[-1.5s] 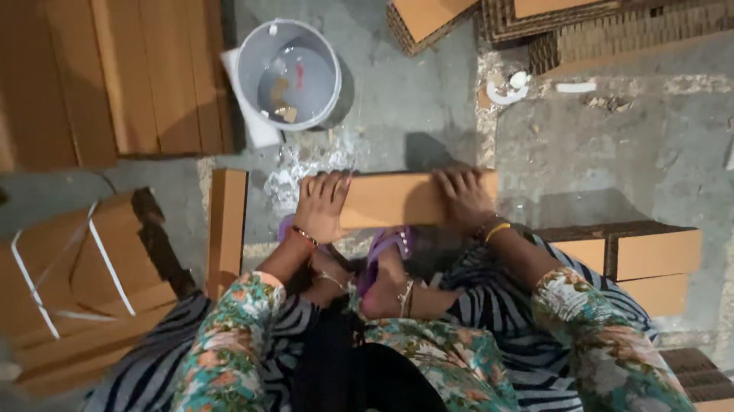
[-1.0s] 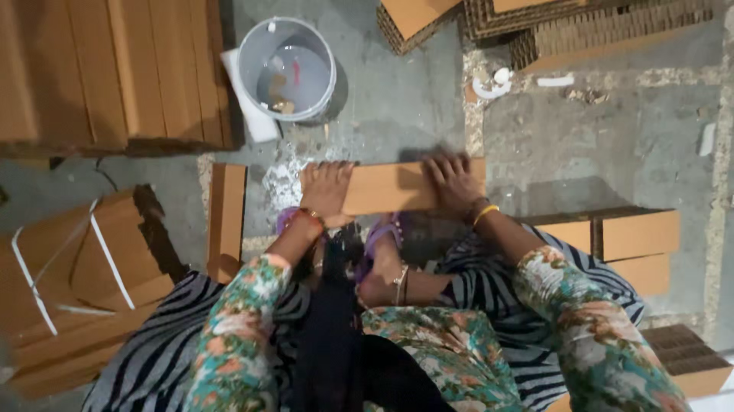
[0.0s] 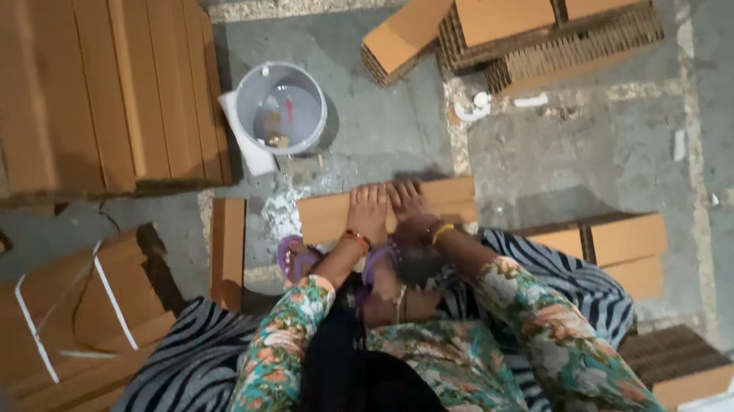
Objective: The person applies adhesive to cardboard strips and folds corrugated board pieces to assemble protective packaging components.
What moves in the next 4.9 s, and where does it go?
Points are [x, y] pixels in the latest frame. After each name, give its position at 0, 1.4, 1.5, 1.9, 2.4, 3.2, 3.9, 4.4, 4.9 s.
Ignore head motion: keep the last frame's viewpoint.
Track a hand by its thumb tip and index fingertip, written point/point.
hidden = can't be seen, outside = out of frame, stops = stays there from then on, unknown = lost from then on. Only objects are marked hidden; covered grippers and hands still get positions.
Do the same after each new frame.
long honeycomb cardboard block: [388, 211] [383, 223] [381, 221] [384, 216] [385, 214] [385, 214] [375, 209] stops
left hand: [385, 214]/[380, 182] [318, 246]/[319, 202] [344, 244]/[342, 208] [377, 221]/[370, 189] [383, 229]/[371, 191] [312, 240]/[324, 193] [316, 214]/[315, 190] [360, 235]/[361, 194] [362, 224]/[361, 189]
right hand: [389, 234]/[390, 186] [443, 249]/[440, 193] [413, 249]/[409, 196] [386, 228]/[380, 189] [387, 224]/[381, 187] [456, 226]/[434, 180] [420, 239]/[417, 185] [378, 240]/[371, 189] [382, 233]/[370, 187]

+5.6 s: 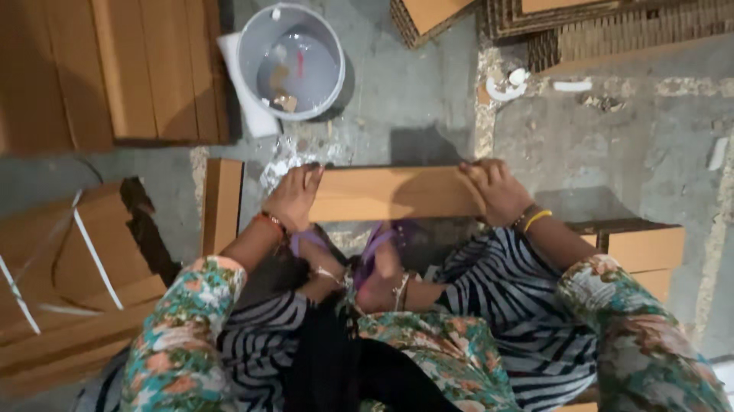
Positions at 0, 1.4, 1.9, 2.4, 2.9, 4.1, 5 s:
long honeycomb cardboard block: [395, 193] [395, 185] [396, 186] [389, 178] [390, 175] [392, 178] [386, 186]
left hand: [309, 215]/[317, 168] [376, 197]/[377, 156] [381, 199]/[377, 158] [304, 216]/[312, 148] [318, 203]/[312, 153] [375, 197]/[376, 160] [319, 212]/[320, 159]
right hand: [474, 205]/[464, 161] [392, 211]/[387, 159] [384, 212]/[388, 157] [464, 198]/[452, 150] [465, 195]/[451, 139] [385, 205]/[381, 148] [457, 207]/[452, 155]

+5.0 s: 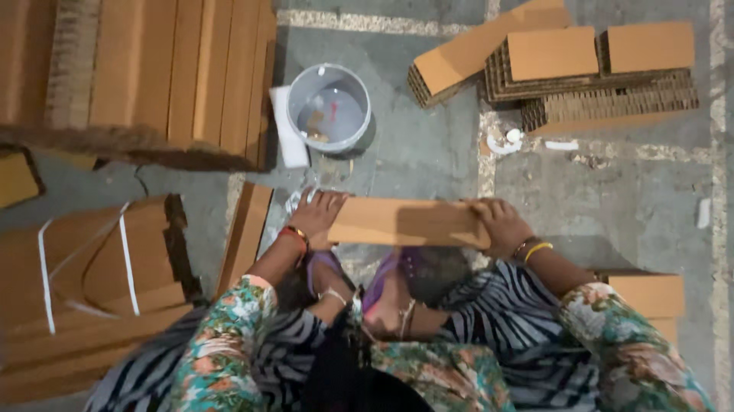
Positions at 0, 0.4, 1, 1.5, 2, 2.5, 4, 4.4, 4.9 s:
long honeycomb cardboard block: [406, 222] [412, 211] [410, 216] [413, 216] [414, 210] [416, 215] [408, 207] stops
left hand: [338, 242]/[346, 192] [337, 231]/[349, 183] [347, 245]/[352, 187] [394, 233]/[396, 195] [402, 227]/[398, 185] [348, 243]/[364, 188] [400, 223]/[403, 183] [397, 226]/[401, 177] [392, 230]/[401, 184]
right hand: [473, 248]/[471, 198] [482, 235]/[472, 184] [460, 241]/[465, 188] [410, 232]/[407, 187] [413, 227]/[408, 182] [471, 243]/[471, 191] [417, 231]/[419, 181] [420, 227]/[420, 178] [424, 237]/[428, 185]

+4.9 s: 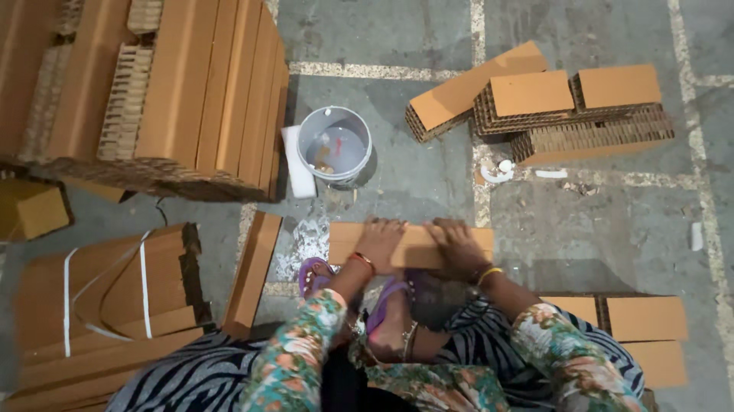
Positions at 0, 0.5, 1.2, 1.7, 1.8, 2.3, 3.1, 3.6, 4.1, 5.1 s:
long honeycomb cardboard block: [412, 247] [412, 249] [410, 250] [412, 246] [410, 244] [410, 250] [409, 240] [405, 251] [407, 250] [393, 255]
left hand: [396, 270]/[404, 223] [367, 271]/[363, 221] [367, 270]/[363, 223] [399, 263]/[399, 223] [397, 253]/[399, 218] [400, 262]/[400, 223] [370, 261]/[367, 215] [368, 270]/[364, 223] [402, 251]/[397, 223] [336, 274]/[348, 229]
right hand: [428, 275]/[430, 224] [464, 279]/[460, 224] [454, 277]/[455, 228] [412, 272]/[414, 221] [411, 270]/[414, 220] [406, 271]/[412, 224] [455, 270]/[453, 216] [450, 276]/[450, 229] [401, 276]/[407, 226] [449, 264]/[445, 230]

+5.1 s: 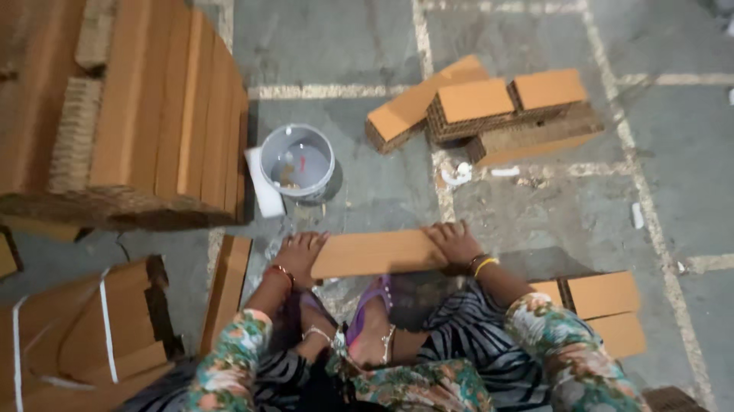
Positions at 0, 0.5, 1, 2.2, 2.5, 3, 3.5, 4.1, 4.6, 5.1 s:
long honeycomb cardboard block: [374, 253] [379, 238] [378, 241] [381, 235] [374, 235] [388, 230] [390, 224] [379, 227] [381, 216] [385, 226]
left hand: [319, 279]/[326, 232] [306, 268]/[329, 217] [312, 268]/[330, 221] [366, 253]/[357, 210] [318, 260]/[323, 212] [317, 258]/[319, 211] [324, 243]/[322, 200] [314, 201]/[304, 202] [316, 195]/[315, 197] [350, 212]/[344, 208]
right hand: [430, 256]/[423, 222] [442, 258]/[427, 207] [442, 255]/[425, 214] [363, 260]/[365, 209] [426, 250]/[416, 210] [456, 241]/[444, 202] [454, 249]/[450, 200] [435, 200]/[438, 196] [436, 187]/[439, 189] [408, 201]/[415, 194]

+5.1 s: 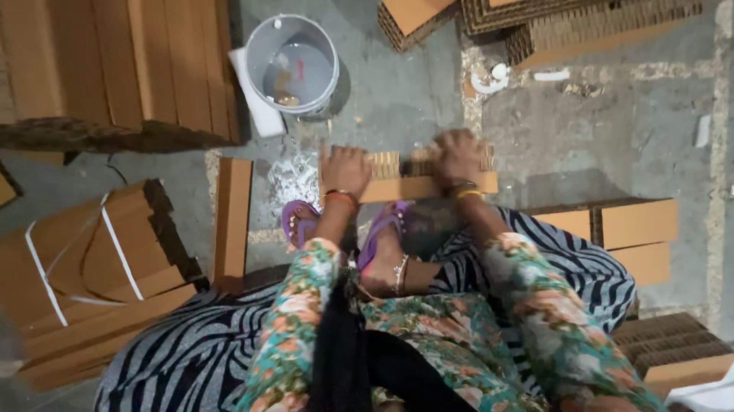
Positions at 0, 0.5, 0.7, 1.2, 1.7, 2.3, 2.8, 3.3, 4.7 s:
left hand: [369, 161]/[362, 156] [398, 142]/[390, 145] [398, 140]/[391, 144] [359, 157]/[357, 149] [325, 152]/[324, 154] [338, 157]/[333, 159] [392, 149]/[386, 150] [395, 146]/[389, 146] [342, 160]/[335, 158]
right hand: [433, 148]/[441, 139] [400, 143]/[402, 140] [399, 143]/[403, 141] [420, 156]/[423, 153] [470, 152]/[474, 151] [464, 151]/[469, 149] [394, 150]/[401, 142] [396, 147]/[400, 142] [462, 150]/[468, 150]

